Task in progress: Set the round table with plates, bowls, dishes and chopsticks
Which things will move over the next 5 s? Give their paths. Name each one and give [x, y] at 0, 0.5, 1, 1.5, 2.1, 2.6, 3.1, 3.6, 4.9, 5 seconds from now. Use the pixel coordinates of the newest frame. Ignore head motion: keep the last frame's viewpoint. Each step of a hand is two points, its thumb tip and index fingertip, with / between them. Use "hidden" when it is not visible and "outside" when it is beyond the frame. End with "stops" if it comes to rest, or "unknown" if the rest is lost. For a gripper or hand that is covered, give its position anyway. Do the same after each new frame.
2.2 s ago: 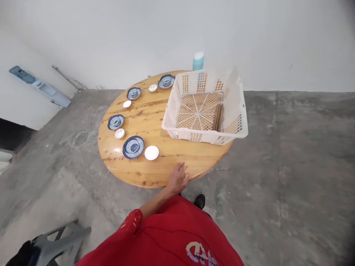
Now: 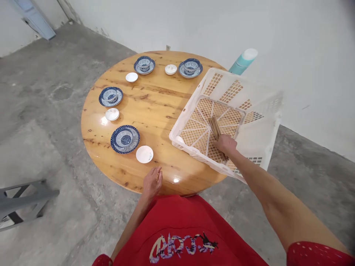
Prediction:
bundle of wooden chopsticks: [218, 137] [228, 135] [239, 131] [222, 139] [203, 154] [178, 164] [160, 168] [156, 175] [142, 183] [144, 182]
left hand: [160, 172]/[162, 168] [156, 174]/[158, 170] [160, 174]/[162, 169] [170, 154]/[185, 155] [168, 157]/[174, 161] [175, 183]/[179, 190] [160, 187]/[163, 188] [160, 196]/[159, 193] [153, 196]/[153, 195] [155, 196]/[155, 192]

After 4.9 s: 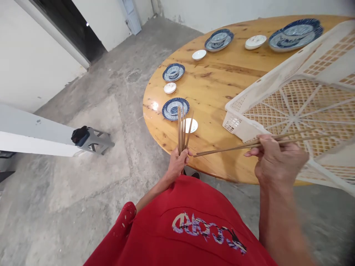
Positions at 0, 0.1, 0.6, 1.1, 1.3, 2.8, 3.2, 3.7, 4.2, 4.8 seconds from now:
bundle of wooden chopsticks: [183, 134] [185, 134] [170, 121] [164, 121] [162, 122] [170, 124] [170, 125] [165, 125] [171, 124] [151, 130]
pair of wooden chopsticks: [261, 144] [266, 145] [223, 132] [199, 130] [196, 129] [192, 124] stops
left hand: [189, 148]/[189, 150] [192, 146]/[192, 148] [175, 136]/[176, 138] [166, 136]/[166, 140] [165, 136]/[166, 140] [174, 134]/[175, 137] [173, 134]/[173, 137] [168, 133]/[169, 138] [172, 133]/[178, 140] [151, 139]/[158, 146]
right hand: [261, 137]/[261, 139] [271, 138]/[271, 140] [226, 126]/[229, 128] [203, 118]/[208, 125] [199, 118]/[204, 125] [198, 117]/[201, 116] [197, 119]/[200, 119] [206, 118]/[205, 120] [174, 124]/[176, 129] [152, 131]/[157, 135]

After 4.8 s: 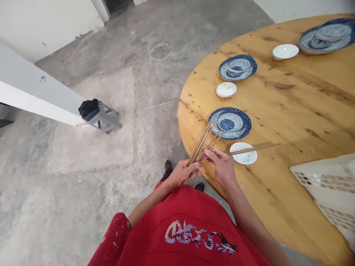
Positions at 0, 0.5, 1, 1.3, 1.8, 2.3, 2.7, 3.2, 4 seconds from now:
bundle of wooden chopsticks: [200, 146] [152, 121] [143, 123] [161, 109] [185, 91] [186, 74] [194, 73] [209, 76] [211, 76]
pair of wooden chopsticks: hidden [206, 119] [184, 120] [186, 109] [213, 97] [201, 81] [207, 80] [224, 82] [226, 83]
left hand: [201, 163]/[202, 169] [157, 134]/[161, 138] [148, 131]/[152, 134] [160, 120]/[165, 124] [183, 102]/[184, 108] [180, 84]/[179, 90] [187, 83]/[184, 88] [201, 86]/[200, 90] [204, 86]/[203, 90]
right hand: [203, 150]/[206, 155] [207, 118]/[208, 119] [186, 118]/[188, 119] [185, 107]/[190, 110] [216, 97]/[216, 101] [206, 80]/[207, 87] [212, 79]/[212, 85] [218, 88]/[217, 90] [215, 89]/[218, 92]

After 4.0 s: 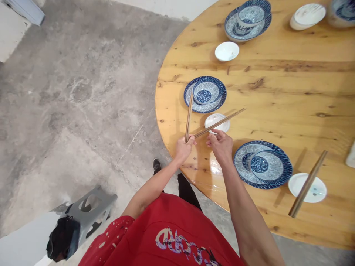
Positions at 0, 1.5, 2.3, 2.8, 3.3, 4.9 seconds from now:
bundle of wooden chopsticks: [189, 121] [129, 146] [151, 160] [149, 159] [151, 159] [170, 86]
single wooden chopstick: [166, 147] [166, 147] [166, 147] [165, 146] hidden [181, 78]
left hand: [193, 137]/[195, 140] [138, 155]/[142, 154] [154, 164]/[156, 165] [152, 159]/[155, 161] [153, 161]/[157, 164] [163, 99]/[162, 115]
right hand: [210, 135]/[210, 131] [158, 185]/[157, 182] [169, 162]/[169, 162] [173, 153]/[174, 153] unknown

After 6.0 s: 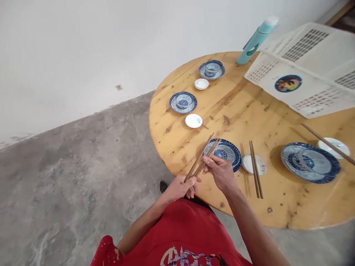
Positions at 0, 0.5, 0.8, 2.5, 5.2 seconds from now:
bundle of wooden chopsticks: [198, 160] [191, 151] [190, 142] [172, 118] hidden
pair of wooden chopsticks: [207, 158] [235, 152] [244, 150] [192, 126] [196, 122]
left hand: [197, 177]/[202, 183] [200, 168]/[201, 174] [196, 159]/[197, 165] [170, 127]/[170, 135] unknown
right hand: [203, 157]/[204, 163] [242, 145]/[238, 150] [246, 145]/[243, 149] [196, 117]/[195, 123] [207, 115]/[207, 117]

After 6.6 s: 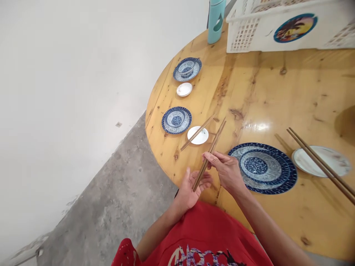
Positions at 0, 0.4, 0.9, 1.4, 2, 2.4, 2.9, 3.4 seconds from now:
bundle of wooden chopsticks: [209, 155] [187, 158] [138, 160] [137, 146] [163, 120] [172, 103] [184, 85] [186, 86]
left hand: [189, 165]/[206, 174] [169, 166]/[181, 167] [127, 167]/[134, 165] [128, 154]/[137, 155] [146, 130]/[147, 136] [154, 110]/[154, 115] [168, 92]/[166, 96] [171, 92]/[169, 96]
right hand: [205, 154]/[203, 161] [178, 162]/[183, 171] [128, 165]/[134, 168] [130, 147]/[135, 151] [158, 120]/[161, 123] [174, 97]/[178, 102] [197, 82]/[196, 81] [196, 85]/[196, 84]

